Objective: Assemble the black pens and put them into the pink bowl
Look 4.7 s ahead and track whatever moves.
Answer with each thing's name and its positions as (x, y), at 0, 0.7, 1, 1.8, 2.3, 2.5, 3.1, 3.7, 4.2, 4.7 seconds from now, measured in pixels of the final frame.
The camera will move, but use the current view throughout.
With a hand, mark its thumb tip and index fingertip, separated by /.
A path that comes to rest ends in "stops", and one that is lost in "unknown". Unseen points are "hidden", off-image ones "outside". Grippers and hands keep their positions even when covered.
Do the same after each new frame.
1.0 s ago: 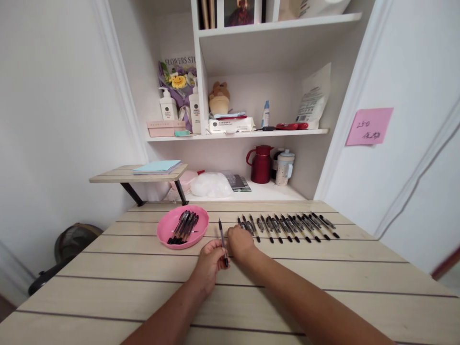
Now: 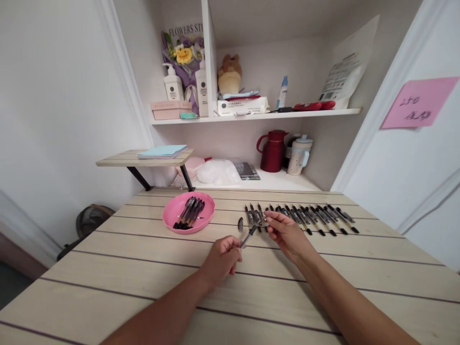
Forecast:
black pen: (246, 240) (246, 241) (247, 241) (247, 241) (247, 242) (247, 242) (247, 242) (247, 242) (245, 240) (228, 228)
left hand: (241, 252)/(243, 254) (242, 254)/(245, 254) (244, 256)/(246, 253) (244, 254)/(245, 248) (244, 255)/(247, 248) (244, 255)/(247, 249) (244, 255)/(246, 249) (243, 255)/(246, 247) (242, 252)/(242, 248) (230, 236)/(229, 245)
right hand: (266, 219)/(267, 216) (261, 222)/(261, 216) (260, 224)/(260, 218) (263, 223)/(257, 222) (261, 227)/(258, 225) (260, 228)/(258, 226) (262, 228)/(260, 226) (262, 229)/(258, 225) (260, 230)/(258, 225) (234, 226)/(234, 221)

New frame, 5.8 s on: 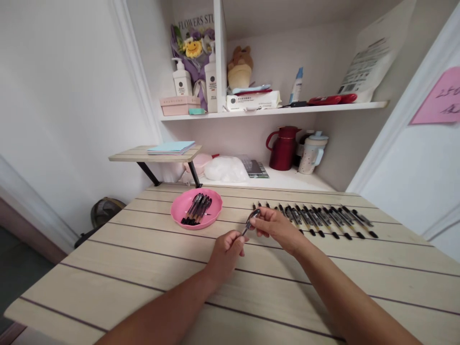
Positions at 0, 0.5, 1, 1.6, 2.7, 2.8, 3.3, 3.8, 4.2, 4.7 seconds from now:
black pen: (245, 229) (247, 229) (244, 225) (196, 199) hidden hidden hidden hidden hidden hidden
black pen: (256, 214) (256, 214) (256, 214) (256, 214) (256, 214) (256, 214) (244, 223) (235, 227) (239, 227) (239, 227)
clear pen cap with black clip: (254, 215) (255, 216) (251, 216) (200, 192) hidden hidden hidden hidden hidden hidden
left hand: (245, 238)/(248, 246) (243, 238)/(245, 251) (239, 236)/(243, 242) (193, 207)/(195, 210) (229, 219)/(230, 216) (244, 232)/(245, 230) (242, 226)/(241, 232) (238, 233)/(238, 226) (239, 236)/(243, 228) (238, 235)/(243, 228)
right hand: (250, 221)/(252, 222) (253, 220)/(250, 216) (255, 216)/(249, 208) (242, 239)/(240, 244) (257, 233)/(261, 236) (259, 232)/(262, 236) (249, 231)/(253, 241) (265, 222)/(266, 224) stops

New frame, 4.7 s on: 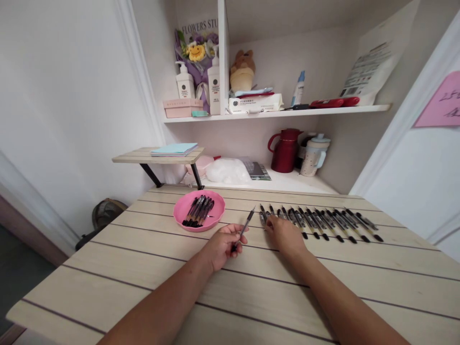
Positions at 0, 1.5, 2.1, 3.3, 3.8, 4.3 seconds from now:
right hand: (269, 226)/(269, 229) (265, 215)/(263, 214) (265, 217)/(262, 217) (264, 220)/(261, 218) (269, 211)/(269, 214) (257, 223)/(254, 219)

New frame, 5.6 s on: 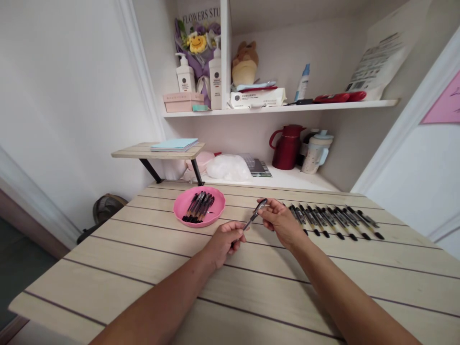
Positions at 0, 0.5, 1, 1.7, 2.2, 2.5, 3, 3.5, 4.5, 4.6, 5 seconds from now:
black pen: (247, 226) (247, 225) (246, 223) (201, 193) (192, 205) hidden hidden hidden hidden hidden hidden
black pen: (267, 215) (267, 215) (267, 215) (267, 215) (267, 215) (267, 215) (251, 224) (240, 230) (248, 232) stops
clear pen cap with black clip: (261, 205) (256, 211) (256, 212) (205, 183) hidden hidden hidden hidden hidden hidden hidden
left hand: (244, 232)/(247, 231) (245, 233)/(248, 232) (243, 233)/(247, 230) (197, 201)/(199, 198) (190, 205)/(191, 203) (201, 201)/(203, 197) (243, 226)/(241, 232) (245, 235)/(243, 230) (250, 242)/(251, 234) stops
right hand: (258, 212)/(258, 203) (259, 210)/(255, 206) (255, 213)/(253, 211) (270, 201)/(265, 201) (277, 213)/(278, 218) (273, 220)/(278, 226) (254, 236)/(255, 237) (275, 216)/(277, 220) (266, 208)/(265, 208) (265, 207)/(264, 207) (262, 205)/(261, 207)

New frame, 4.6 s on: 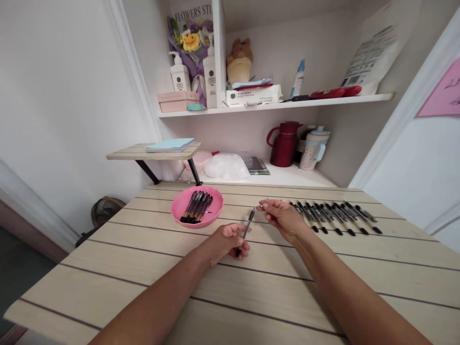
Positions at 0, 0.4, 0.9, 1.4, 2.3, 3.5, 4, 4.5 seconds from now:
right hand: (262, 205)/(261, 205) (259, 203)/(258, 206) (256, 205)/(261, 211) (257, 205)/(255, 206) (257, 210)/(256, 211) (255, 211)/(260, 214) (256, 211)/(260, 214) (272, 212)/(268, 212)

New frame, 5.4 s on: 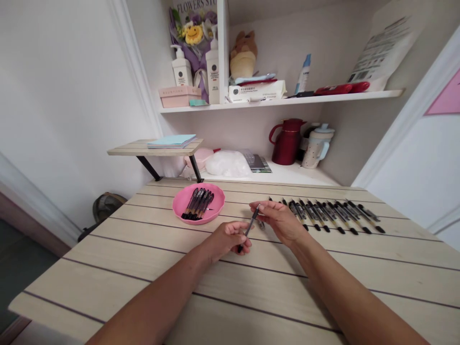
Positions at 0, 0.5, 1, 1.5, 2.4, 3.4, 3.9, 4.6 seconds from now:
clear pen cap with black clip: (262, 222) (260, 220) (269, 198) (264, 199) (256, 208) stops
right hand: (259, 207)/(255, 207) (258, 210)/(257, 208) (269, 196)/(268, 199) (264, 198)/(264, 197) (259, 206)/(255, 204) (262, 207)/(256, 199) stops

